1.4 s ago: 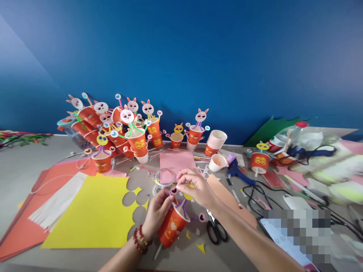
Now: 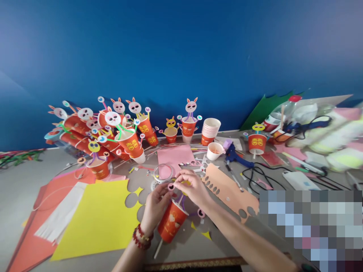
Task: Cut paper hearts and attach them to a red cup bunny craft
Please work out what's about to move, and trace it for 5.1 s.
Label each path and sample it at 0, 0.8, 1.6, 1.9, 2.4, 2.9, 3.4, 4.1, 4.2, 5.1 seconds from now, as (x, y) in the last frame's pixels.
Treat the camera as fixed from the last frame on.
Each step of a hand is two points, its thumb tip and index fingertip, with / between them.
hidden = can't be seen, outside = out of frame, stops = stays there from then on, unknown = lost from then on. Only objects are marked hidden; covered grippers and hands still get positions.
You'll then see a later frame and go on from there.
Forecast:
red cup bunny puppet with yellow face and purple arms: (172, 220) (171, 219) (171, 219) (171, 220) (171, 220) (171, 219) (169, 210) (176, 204) (178, 203) (184, 198)
left hand: (173, 190)/(172, 184) (172, 190)/(170, 189) (171, 190)/(170, 189) (171, 189)/(170, 189) (171, 190)/(170, 188) (171, 190)/(171, 189) (163, 186)/(161, 186) (162, 186)/(160, 186) (162, 186)/(161, 186) (164, 180)/(166, 185)
right hand: (175, 182)/(175, 186) (172, 182)/(173, 186) (172, 184)/(172, 186) (172, 184)/(173, 186) (170, 185)/(172, 185) (169, 185)/(171, 185) (201, 172)/(198, 167) (176, 216)/(172, 190) (178, 215)/(174, 191) (182, 211)/(184, 184)

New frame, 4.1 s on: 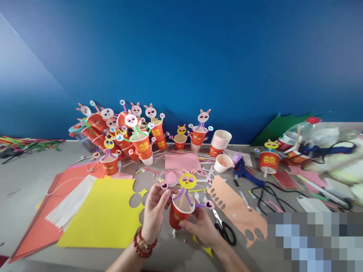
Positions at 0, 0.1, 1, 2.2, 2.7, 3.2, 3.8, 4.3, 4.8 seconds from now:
red cup bunny puppet with yellow face and purple arms: (181, 211) (182, 209) (189, 206) (189, 206) (189, 206) (188, 207) (188, 207) (183, 193) (182, 194)
left hand: (169, 190)/(166, 190) (169, 190)/(167, 190) (172, 184)/(173, 190) (170, 183)/(172, 187) (174, 185)/(173, 188) (176, 187)/(174, 187) (175, 187)/(177, 183) (184, 195)/(180, 177) (181, 197)/(176, 177)
right hand: (180, 223)/(177, 196) (182, 222)/(179, 197) (185, 219)/(190, 192) (186, 220)/(191, 192) (187, 221)/(189, 193) (187, 222)/(187, 195) (189, 219)/(187, 196) (188, 214)/(189, 197) (182, 212)/(178, 219)

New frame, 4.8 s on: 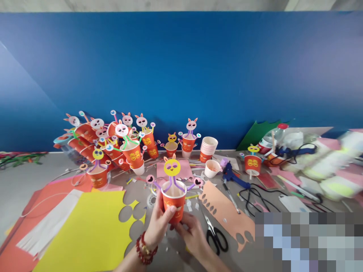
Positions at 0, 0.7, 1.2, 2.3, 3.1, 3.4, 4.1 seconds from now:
red cup bunny puppet with yellow face and purple arms: (174, 201) (170, 197) (166, 194) (176, 202) (175, 202) (178, 200) (165, 191)
left hand: (173, 204)/(168, 184) (169, 202)/(164, 181) (165, 196)/(160, 180) (176, 205)/(170, 186) (175, 204)/(170, 186) (176, 205)/(169, 186) (163, 195)/(159, 180)
right hand: (173, 220)/(170, 229) (170, 222)/(171, 233) (168, 223)/(170, 238) (173, 220)/(173, 225) (172, 221)/(172, 226) (173, 221)/(172, 224) (169, 228)/(170, 236)

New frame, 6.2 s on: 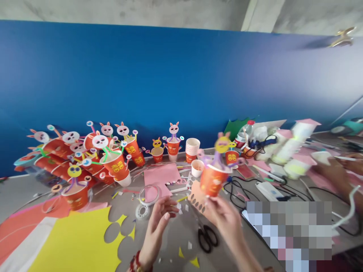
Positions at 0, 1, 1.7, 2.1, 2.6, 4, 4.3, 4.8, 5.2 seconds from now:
red cup bunny puppet with yellow face and purple arms: (214, 178) hidden (253, 170) stops
red cup bunny puppet with yellow face and blue arms: (232, 157) (232, 157) (232, 157) (232, 157) (241, 165) (185, 157) (187, 158) stops
left hand: (167, 211)/(170, 198) (175, 216)/(181, 215) (168, 209)/(173, 208) (173, 212)/(177, 213) (178, 217)/(183, 216) (189, 162)/(180, 157) stops

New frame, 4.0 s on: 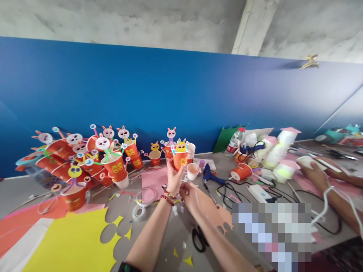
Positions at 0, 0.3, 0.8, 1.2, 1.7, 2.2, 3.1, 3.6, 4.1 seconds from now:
red cup bunny puppet with yellow face and blue arms: (180, 159) (182, 160) (184, 161) (183, 161) (176, 157) (183, 162) (180, 159) (188, 163) (227, 159)
left hand: (184, 164)/(176, 159) (186, 165)/(178, 160) (185, 165)/(178, 160) (185, 164)/(177, 161) (182, 163)/(175, 159) (185, 166)/(178, 162) (185, 166)/(179, 162) (191, 170)/(184, 163) (184, 165)/(184, 163)
right hand: (179, 186)/(177, 188) (182, 180)/(180, 182) (181, 181)/(180, 185) (181, 183)/(179, 188) (179, 186)/(180, 192) (181, 185)/(180, 190) (181, 193)/(184, 198) (187, 180)/(185, 182) (221, 166)/(221, 170)

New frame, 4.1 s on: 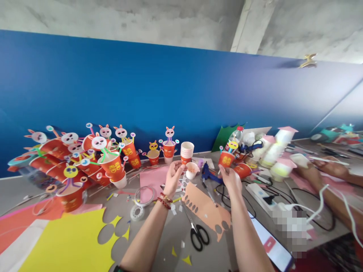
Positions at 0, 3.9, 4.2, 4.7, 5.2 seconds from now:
red cup bunny puppet with yellow face and blue arms: (227, 159) (218, 160) stops
large thin clear tape ring: (145, 195) (145, 195) (145, 195) (125, 197) (123, 203)
left hand: (183, 165)/(183, 162) (139, 196)/(142, 188) (144, 207)/(143, 191) (134, 198)/(136, 197) (136, 222)/(146, 202)
right hand: (220, 166)/(220, 170) (170, 204)/(166, 201) (171, 203)/(168, 203) stops

